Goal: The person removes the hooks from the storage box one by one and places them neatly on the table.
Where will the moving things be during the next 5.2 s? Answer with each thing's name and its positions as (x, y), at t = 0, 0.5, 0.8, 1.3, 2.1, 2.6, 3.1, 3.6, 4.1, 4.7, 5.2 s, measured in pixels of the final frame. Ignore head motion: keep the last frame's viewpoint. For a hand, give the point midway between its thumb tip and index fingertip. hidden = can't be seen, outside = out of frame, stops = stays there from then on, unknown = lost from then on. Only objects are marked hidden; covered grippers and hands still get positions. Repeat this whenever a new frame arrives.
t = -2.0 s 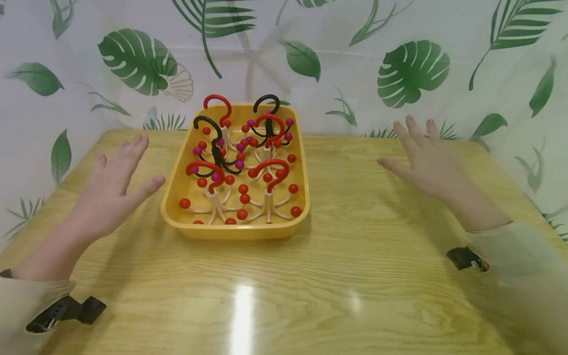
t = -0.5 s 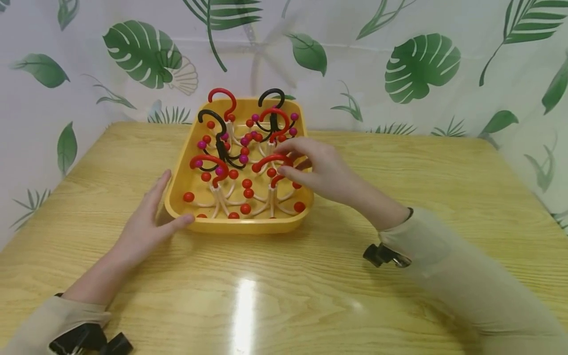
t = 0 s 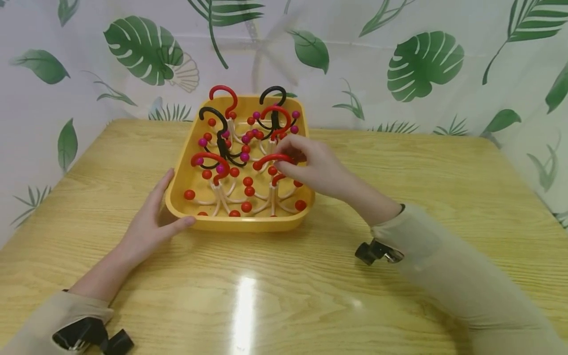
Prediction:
red and cream multi-prong hook: (273, 187) (274, 186) (274, 180) (280, 165) (326, 137) (340, 126) (339, 121) (339, 123) (337, 124) stops
right hand: (284, 164) (282, 161) (281, 152) (290, 130) (336, 102) (351, 92) (348, 92) (346, 98) (344, 97) (341, 98) (327, 80)

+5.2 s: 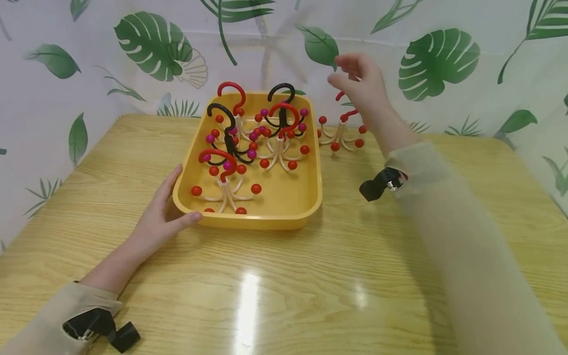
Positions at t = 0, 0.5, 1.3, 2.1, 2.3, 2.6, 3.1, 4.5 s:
red and cream multi-prong hook: (280, 139) (280, 139) (281, 140) (281, 138) (281, 136) (283, 130) (311, 116) (402, 112)
right hand: (337, 78) (306, 106) (293, 116) (289, 111) (290, 108) (293, 100) (321, 81) (418, 74)

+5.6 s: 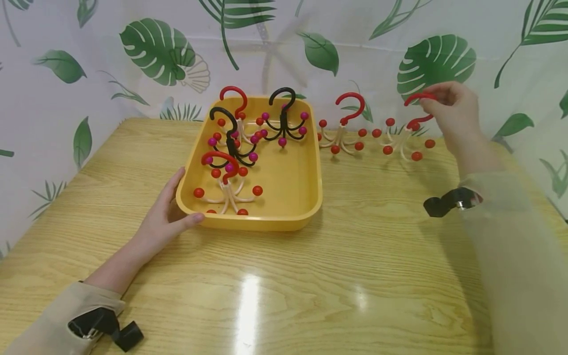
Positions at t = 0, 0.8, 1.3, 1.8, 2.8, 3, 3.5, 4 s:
right hand: (418, 102) (412, 105) (410, 106) (411, 101) (336, 85) (319, 89) (292, 100) (295, 102)

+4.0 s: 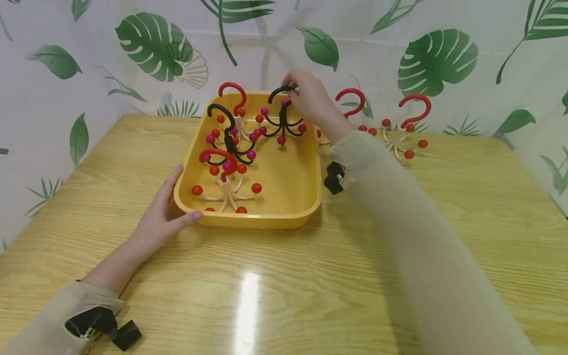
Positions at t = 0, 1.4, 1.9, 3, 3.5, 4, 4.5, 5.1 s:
black multi-prong hook with magenta tips: (283, 112) (307, 107) (341, 117) (355, 152) (349, 160) (347, 160) (348, 155) (350, 155)
right hand: (294, 98) (324, 74) (358, 81) (367, 124) (362, 131) (361, 132) (363, 128) (366, 126)

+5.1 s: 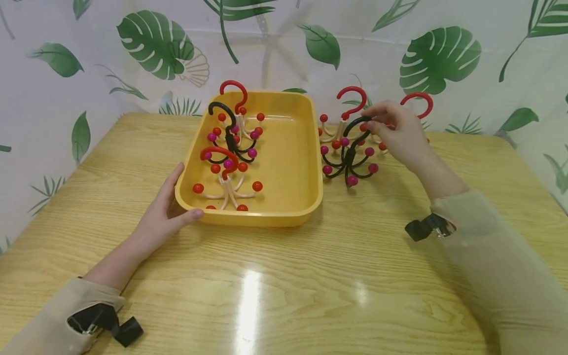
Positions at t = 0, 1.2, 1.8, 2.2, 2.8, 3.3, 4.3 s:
red and cream multi-prong hook: (226, 180) (226, 180) (226, 180) (226, 180) (227, 180) (233, 168) (329, 160)
right hand: (367, 124) (355, 110) (257, 141) (240, 159) (239, 157) (251, 137) (354, 124)

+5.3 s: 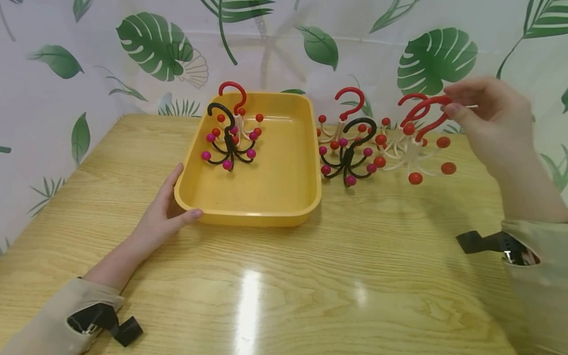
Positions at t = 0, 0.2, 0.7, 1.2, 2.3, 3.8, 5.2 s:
red and cream multi-prong hook: (415, 143) (417, 147) (408, 158) (407, 165) stops
right hand: (440, 104) (439, 109) (428, 126) (428, 133) (431, 138) (353, 96) (234, 126)

